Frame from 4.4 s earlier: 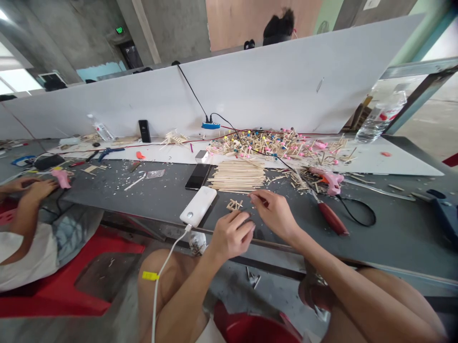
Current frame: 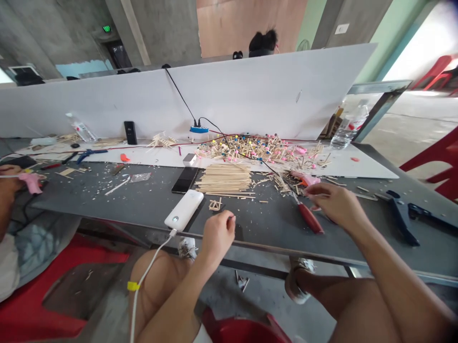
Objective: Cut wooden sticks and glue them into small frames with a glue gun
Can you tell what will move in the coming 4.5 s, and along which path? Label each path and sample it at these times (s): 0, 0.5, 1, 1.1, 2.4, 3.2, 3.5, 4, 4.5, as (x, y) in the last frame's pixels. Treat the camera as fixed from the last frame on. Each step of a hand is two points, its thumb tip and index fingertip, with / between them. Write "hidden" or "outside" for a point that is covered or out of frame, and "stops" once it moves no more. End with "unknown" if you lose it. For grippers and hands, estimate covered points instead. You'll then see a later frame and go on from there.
long wooden stick: hidden hidden hidden hidden hidden hidden hidden (235, 195) (255, 193)
left hand: (231, 218)/(233, 219) (237, 216)/(238, 212) (238, 216)/(241, 210) (239, 216)/(242, 210) (238, 213)/(242, 209) (232, 212)/(237, 212) (235, 214)/(239, 215) (241, 219)/(246, 221) (240, 219)/(246, 220)

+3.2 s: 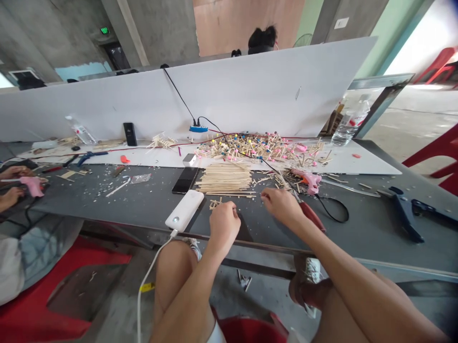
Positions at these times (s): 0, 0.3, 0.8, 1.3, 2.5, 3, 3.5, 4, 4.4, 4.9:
long wooden stick: hidden hidden (236, 194) (256, 191) (223, 188) (234, 191) (236, 192) stops
left hand: (232, 211)/(237, 211) (236, 213)/(240, 214) (241, 218)/(247, 220) (241, 218)/(247, 219) (224, 184)/(223, 191) (217, 183)/(224, 194) (194, 187)/(196, 187) (199, 205)/(204, 201) (205, 208)/(208, 202) (217, 212)/(213, 199)
right hand: (263, 199)/(261, 199) (252, 202)/(249, 202) (253, 196)/(251, 196) (275, 192)/(270, 193) (288, 200)/(282, 199) (258, 185)/(259, 190) (254, 172)/(257, 166) (222, 210)/(208, 205) (234, 204)/(223, 200) (222, 211)/(227, 203)

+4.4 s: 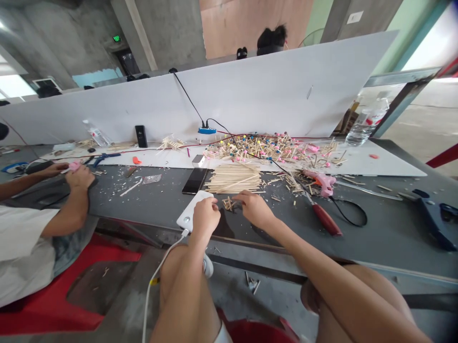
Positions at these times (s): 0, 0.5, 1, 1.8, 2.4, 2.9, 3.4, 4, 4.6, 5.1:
long wooden stick: (249, 193) (248, 194) (248, 194) (246, 193) (239, 195) (233, 195) stops
left hand: (215, 208)/(218, 202) (227, 212)/(223, 199) (227, 212)/(226, 206) (223, 209)/(228, 210) (222, 211)/(223, 205) (222, 209)/(225, 203) (221, 208)/(224, 202) (218, 208)/(221, 204) (221, 208)/(225, 204) (221, 209)/(225, 204)
right hand: (245, 204)/(233, 200) (233, 211)/(238, 203) (241, 207)/(239, 207) (240, 206)/(239, 210) (247, 193)/(244, 193) (249, 191)/(247, 191) (251, 189)/(249, 190) (254, 188)/(251, 189) stops

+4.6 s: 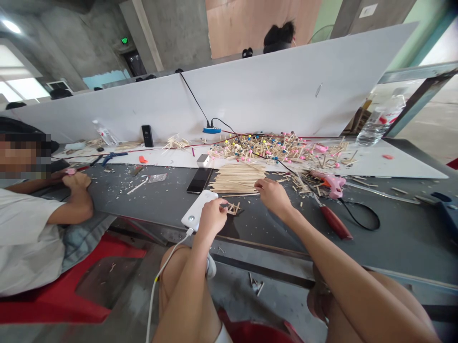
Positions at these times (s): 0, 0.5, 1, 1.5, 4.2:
left hand: (225, 208)/(229, 204) (226, 209)/(230, 204) (226, 209)/(229, 202) (221, 197)/(226, 194) (285, 187)/(287, 173)
right hand: (259, 188)/(255, 189) (260, 188)/(256, 188) (260, 187)/(255, 188) (253, 173)/(249, 174) (300, 187)/(294, 184)

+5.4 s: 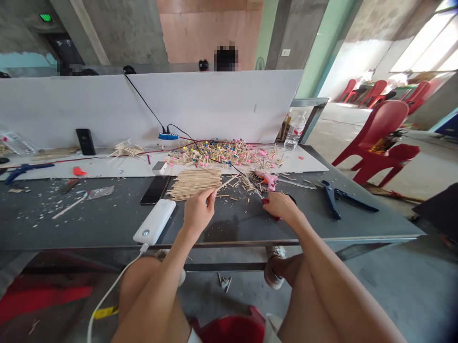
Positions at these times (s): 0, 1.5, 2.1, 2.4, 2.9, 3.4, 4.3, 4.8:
pink glue gun: (268, 179) (268, 179) (268, 179) (268, 178) (273, 167) (246, 175) (228, 181) (239, 179)
red-handled tool: (268, 204) (301, 181) (287, 179) (277, 181) (287, 175) (265, 188) (293, 183) hidden
long wooden stick: (224, 185) (223, 184) (229, 193) (229, 196) (232, 203) (213, 219) (207, 223) (212, 220)
long translucent glue stick: (296, 184) (296, 184) hidden hidden hidden (266, 178) (259, 183) (291, 182)
left hand: (216, 193)/(218, 193) (214, 193)/(218, 193) (219, 206)/(227, 197) (217, 208)/(229, 199) (225, 209)/(230, 210) (246, 195)/(251, 198) (234, 192)/(237, 198) (246, 198)/(248, 200)
right hand: (266, 205)/(268, 204) (304, 179)/(307, 184) (279, 183)/(282, 186) (268, 186)/(275, 187) (276, 180)/(280, 182) (252, 187)/(260, 193) (291, 185)/(294, 178) (285, 179)/(278, 176)

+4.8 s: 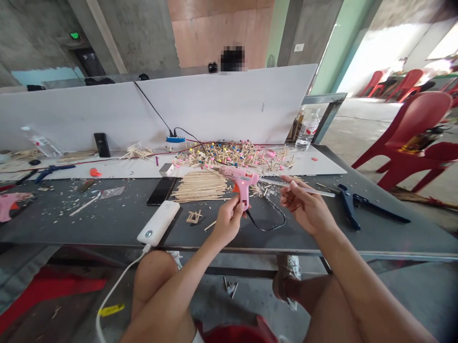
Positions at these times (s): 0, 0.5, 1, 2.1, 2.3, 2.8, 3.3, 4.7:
long translucent glue stick: (296, 188) (309, 192) (311, 193) (306, 201) (306, 201) (308, 199) (305, 200) (303, 197)
left hand: (247, 203)/(251, 204) (251, 212)/(251, 215) (250, 213)/(249, 217) (247, 214)/(245, 220) (248, 214)/(245, 220) (248, 214)/(245, 220) (246, 213)/(244, 220) (244, 209)/(244, 211)
right hand: (290, 183)/(284, 180) (290, 191)/(288, 187) (288, 192)/(284, 188) (283, 196)/(280, 194) (283, 197)/(280, 194) (285, 196)/(282, 192) (282, 197)/(280, 193) (280, 193)/(278, 190)

